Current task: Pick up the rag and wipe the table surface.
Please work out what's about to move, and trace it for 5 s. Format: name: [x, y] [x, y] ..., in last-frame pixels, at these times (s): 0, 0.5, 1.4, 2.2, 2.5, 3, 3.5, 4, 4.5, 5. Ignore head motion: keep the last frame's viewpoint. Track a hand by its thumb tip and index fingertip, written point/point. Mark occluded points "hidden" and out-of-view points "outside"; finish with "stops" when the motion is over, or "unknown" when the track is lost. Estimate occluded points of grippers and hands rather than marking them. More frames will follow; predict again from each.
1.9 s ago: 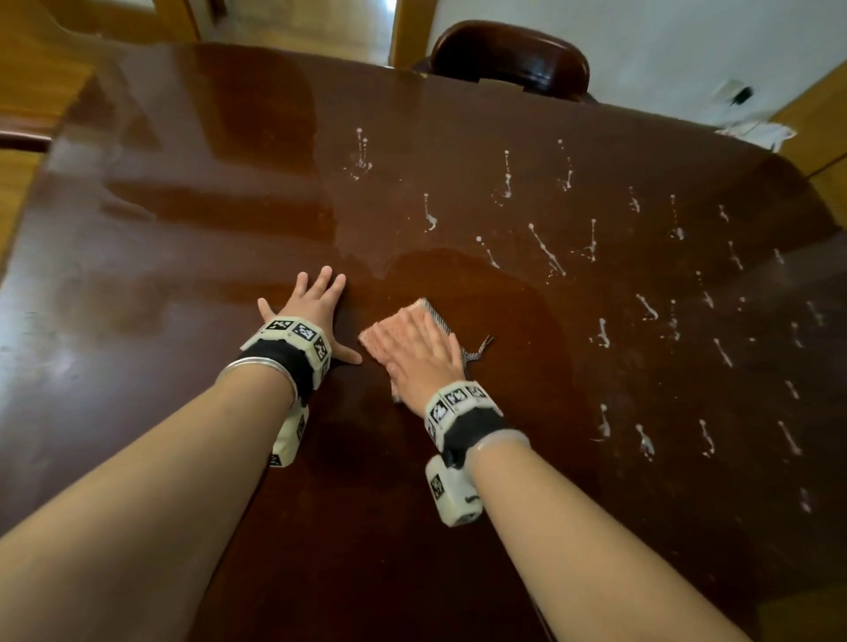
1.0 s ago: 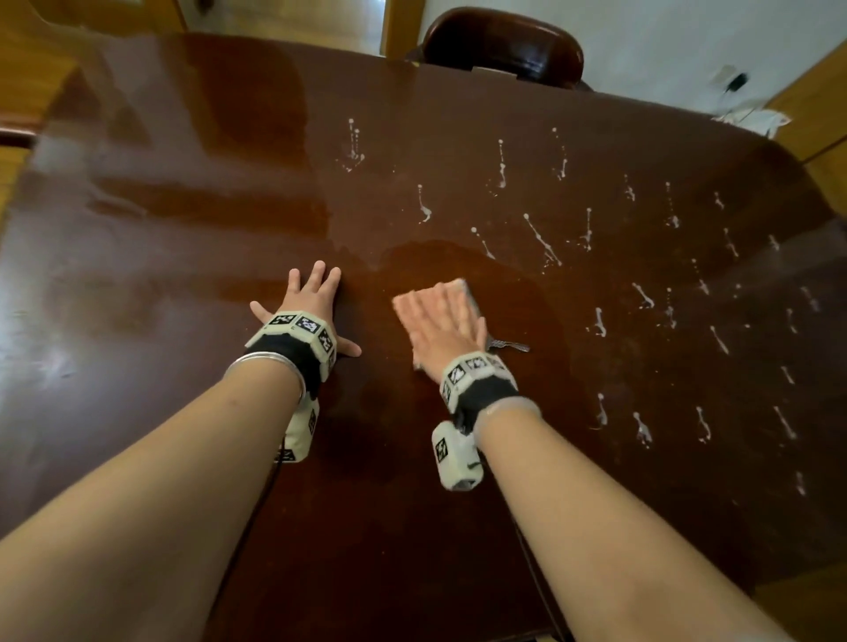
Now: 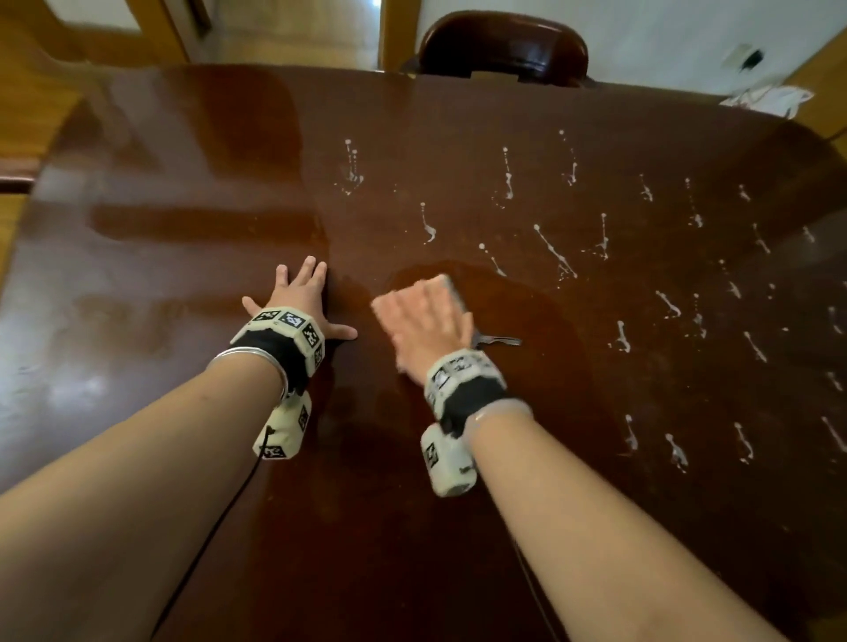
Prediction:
pink and gray rag: [423, 319] [495, 251] [458, 217] [394, 281] [365, 253] [367, 256] [385, 264] [395, 290] [388, 264] [426, 196]
left hand: [358, 339]/[323, 265] [360, 284]/[322, 210] [362, 283]/[325, 207] [324, 310]/[302, 228] [322, 314]/[298, 231] [319, 314]/[297, 228] [317, 315]/[295, 230] [319, 314]/[297, 230] [322, 289]/[297, 215] [309, 215]/[281, 146]
right hand: [408, 340]/[386, 293] [470, 259]/[471, 218] [454, 216]/[441, 189] [383, 292]/[361, 255] [350, 271]/[333, 230] [350, 276]/[332, 234] [369, 285]/[351, 245] [380, 311]/[359, 272] [377, 275]/[360, 241] [410, 202]/[403, 170]

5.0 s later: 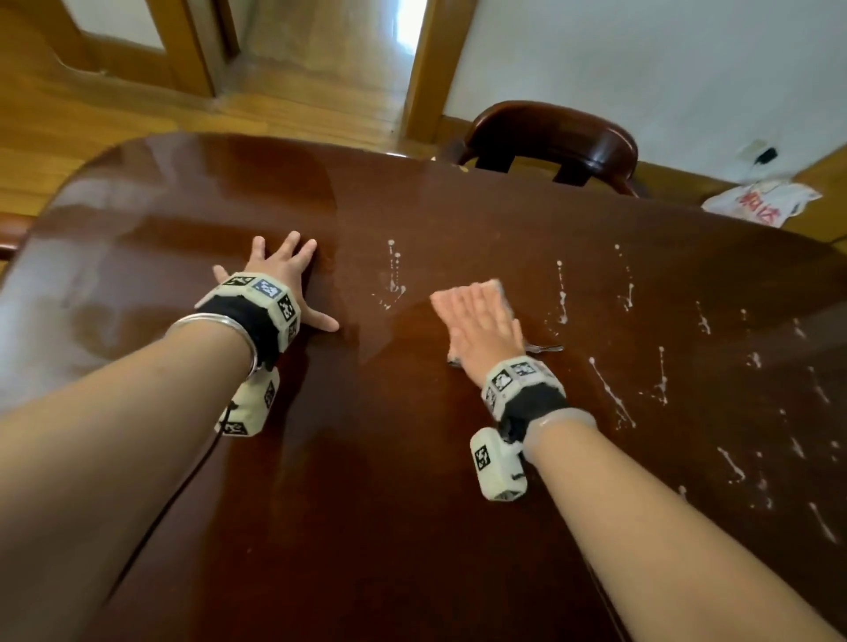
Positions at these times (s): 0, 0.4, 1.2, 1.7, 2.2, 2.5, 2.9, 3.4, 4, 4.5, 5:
pink and gray rag: [475, 319] [375, 251] [406, 275] [370, 271] [407, 305] [448, 336] [382, 341] [439, 374] [560, 411] [633, 405] [618, 365]
left hand: [340, 333]/[315, 243] [339, 332]/[315, 241] [338, 330]/[315, 240] [298, 359]/[278, 263] [298, 360]/[280, 264] [300, 360]/[280, 263] [297, 362]/[281, 264] [368, 379]/[348, 293] [469, 449]/[451, 347] [527, 445]/[486, 344] [533, 449]/[491, 343]
right hand: [456, 324]/[451, 285] [364, 274]/[345, 223] [385, 296]/[373, 245] [351, 288]/[331, 238] [379, 316]/[368, 275] [428, 338]/[423, 300] [361, 355]/[349, 312] [421, 390]/[414, 345] [528, 426]/[524, 378] [608, 406]/[608, 364] [594, 369]/[592, 330]

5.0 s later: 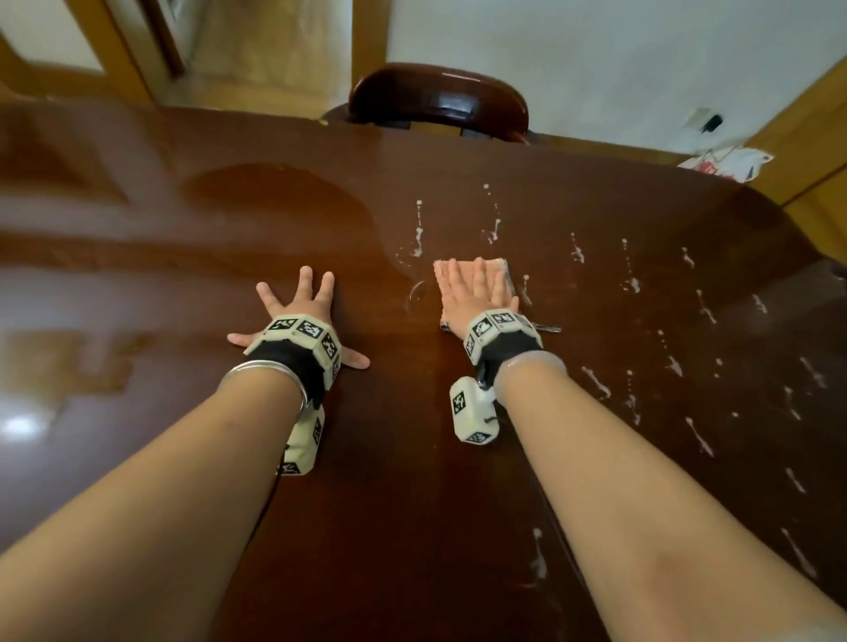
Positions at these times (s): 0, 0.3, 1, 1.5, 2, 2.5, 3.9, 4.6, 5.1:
pink and gray rag: [474, 293] [452, 312] [401, 276] [429, 281] [401, 221] [401, 214] [424, 263] [443, 258] [464, 207]
left hand: [368, 374]/[332, 276] [366, 370]/[334, 278] [334, 327]/[342, 242] [344, 278]/[342, 208] [336, 257]/[334, 181] [335, 256]/[333, 181] [339, 255]/[333, 179] [389, 243]/[367, 178] [391, 243]/[380, 172]
right hand: [447, 298]/[448, 262] [435, 325]/[431, 282] [373, 284]/[372, 250] [418, 294]/[406, 254] [390, 240]/[380, 195] [396, 228]/[375, 191] [409, 273]/[398, 239] [428, 268]/[419, 231] [448, 224]/[447, 186]

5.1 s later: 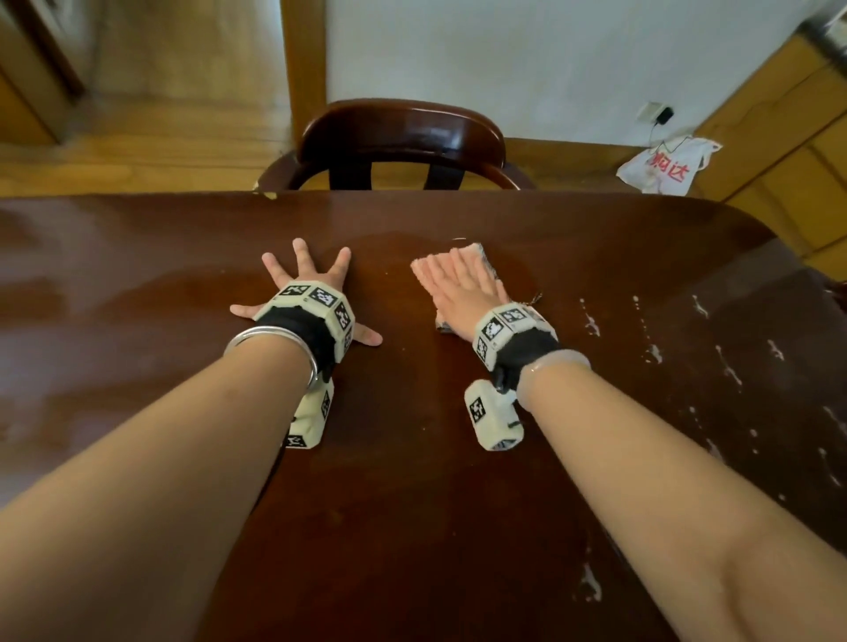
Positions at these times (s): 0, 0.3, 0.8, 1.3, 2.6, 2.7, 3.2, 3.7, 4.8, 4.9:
pink and gray rag: [458, 283] [500, 261] [461, 243] [479, 248] [589, 419] [541, 432] [577, 503] [638, 559] outside outside
left hand: [380, 355]/[351, 255] [380, 356]/[353, 253] [379, 355]/[353, 253] [378, 355]/[352, 251] [453, 526]/[430, 398] [453, 528]/[432, 397] [462, 555]/[444, 439] outside/[476, 585] outside outside
right hand: [441, 306]/[434, 258] [489, 269]/[475, 228] [446, 251]/[426, 210] [452, 250]/[447, 215] [557, 422]/[557, 375] [516, 445]/[510, 394] [557, 516]/[537, 461] [614, 568]/[597, 510] outside/[554, 632] outside

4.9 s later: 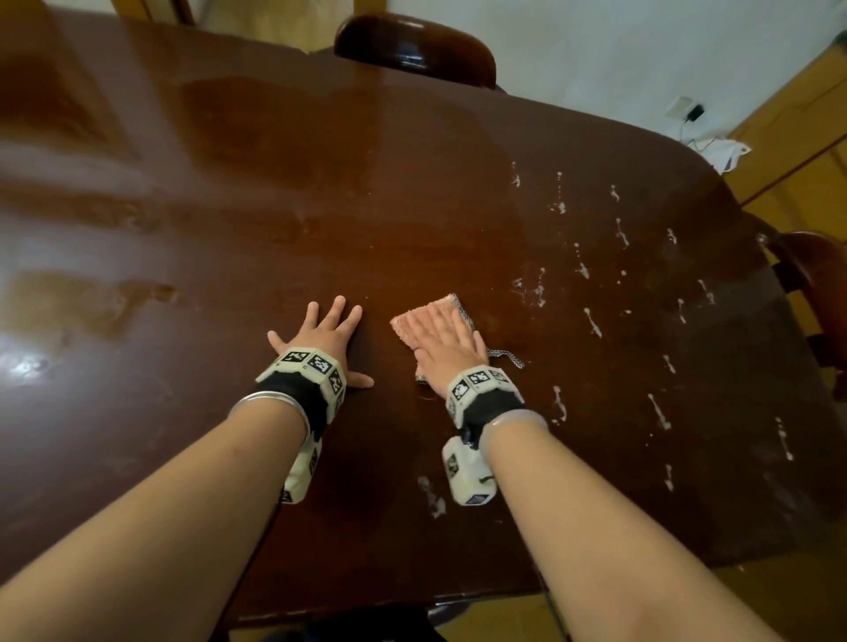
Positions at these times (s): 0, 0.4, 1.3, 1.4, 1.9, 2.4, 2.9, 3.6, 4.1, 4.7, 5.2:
pink and gray rag: [437, 339] [433, 353] [423, 402] [417, 404] [427, 437] [449, 499] [465, 531] [467, 537] [495, 515] [557, 495] [559, 423]
left hand: [372, 390]/[359, 310] [364, 417]/[357, 326] [363, 473]/[359, 375] [362, 474]/[359, 376] [361, 473]/[354, 381] [342, 546]/[340, 438] [322, 596]/[322, 474] [350, 609]/[323, 482] [439, 557]/[415, 439] [472, 505]/[436, 401] [484, 461]/[453, 357]
right hand: [424, 347]/[413, 310] [416, 362]/[408, 323] [399, 412]/[392, 369] [403, 419]/[392, 376] [417, 454]/[402, 408] [430, 515]/[422, 464] [439, 542]/[437, 486] [440, 556]/[434, 495] [471, 534]/[463, 480] [539, 509]/[529, 462] [544, 436]/[536, 393]

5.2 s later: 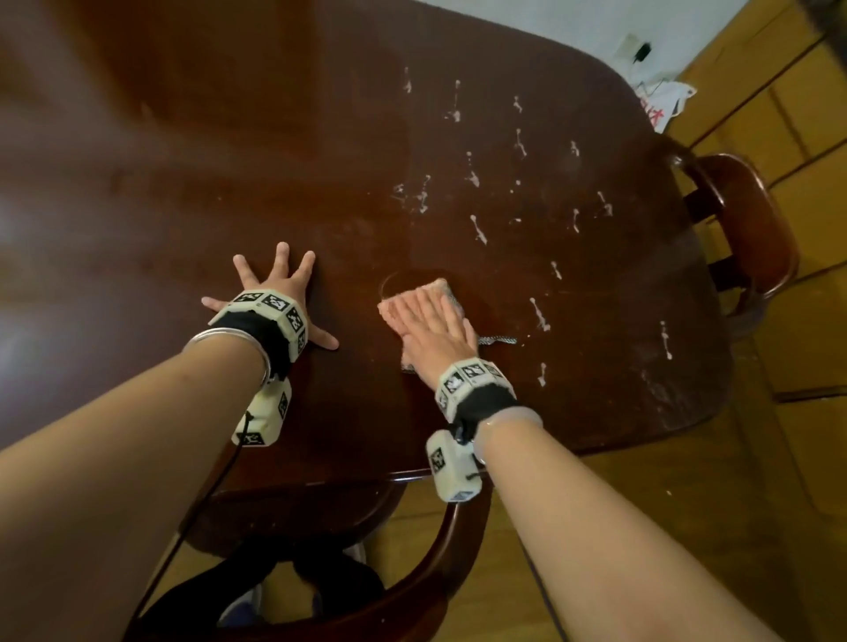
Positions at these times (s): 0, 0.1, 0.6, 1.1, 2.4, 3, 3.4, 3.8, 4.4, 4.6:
pink and gray rag: [426, 322] [461, 308] [454, 315] [461, 364] [446, 412] [523, 403] [500, 338] [457, 283] [492, 242] [439, 210]
left hand: [339, 356]/[315, 258] [340, 357]/[316, 258] [331, 364]/[310, 269] [317, 405]/[304, 303] [398, 449]/[381, 343] [390, 428]/[380, 334] [393, 344]/[355, 263] [387, 313]/[353, 231] [369, 255]/[346, 183] [368, 232]/[341, 162]
right hand: [410, 335]/[404, 292] [441, 313]/[439, 279] [437, 324]/[425, 285] [437, 368]/[434, 329] [432, 433]/[420, 385] [500, 411]/[502, 365] [481, 350]/[472, 310] [447, 298]/[430, 260] [474, 246]/[472, 213] [425, 222]/[420, 185]

